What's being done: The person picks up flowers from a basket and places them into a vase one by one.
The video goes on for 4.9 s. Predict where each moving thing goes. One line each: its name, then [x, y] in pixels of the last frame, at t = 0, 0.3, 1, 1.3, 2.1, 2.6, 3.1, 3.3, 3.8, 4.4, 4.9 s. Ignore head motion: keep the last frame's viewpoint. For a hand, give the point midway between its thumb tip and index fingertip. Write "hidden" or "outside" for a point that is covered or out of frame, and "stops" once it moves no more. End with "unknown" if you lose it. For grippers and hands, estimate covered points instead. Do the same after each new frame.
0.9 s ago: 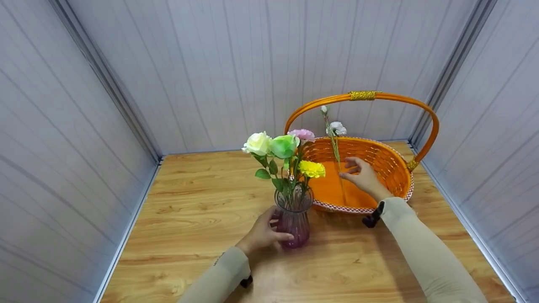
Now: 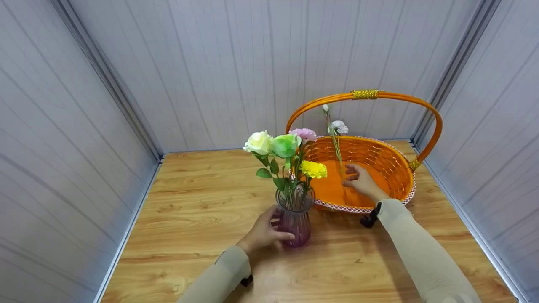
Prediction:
white flower with bud on a long green stem: [336, 146] [336, 146] [337, 146] [337, 147] [349, 139] [358, 138] [362, 137] [366, 139] [375, 144] [381, 150] [387, 159]
right hand: [341, 172] [339, 175] [340, 175] [342, 175] [347, 170] [352, 166] [349, 166] [348, 168] [342, 173] [341, 180] [336, 185]

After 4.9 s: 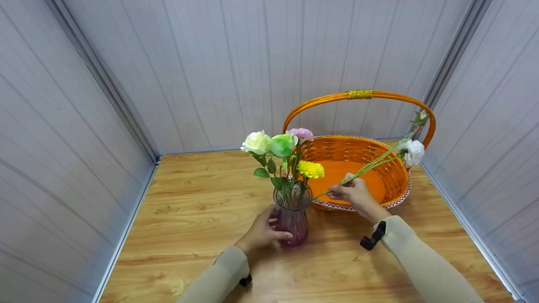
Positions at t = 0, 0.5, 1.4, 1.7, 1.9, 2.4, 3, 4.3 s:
white flower with bud on a long green stem: [382, 158] [389, 163] [369, 124] [374, 116] [378, 117] [372, 115] [324, 125] [298, 171]
right hand: [333, 184] [332, 185] [342, 169] [344, 162] [343, 157] [331, 155] [307, 175] [302, 198]

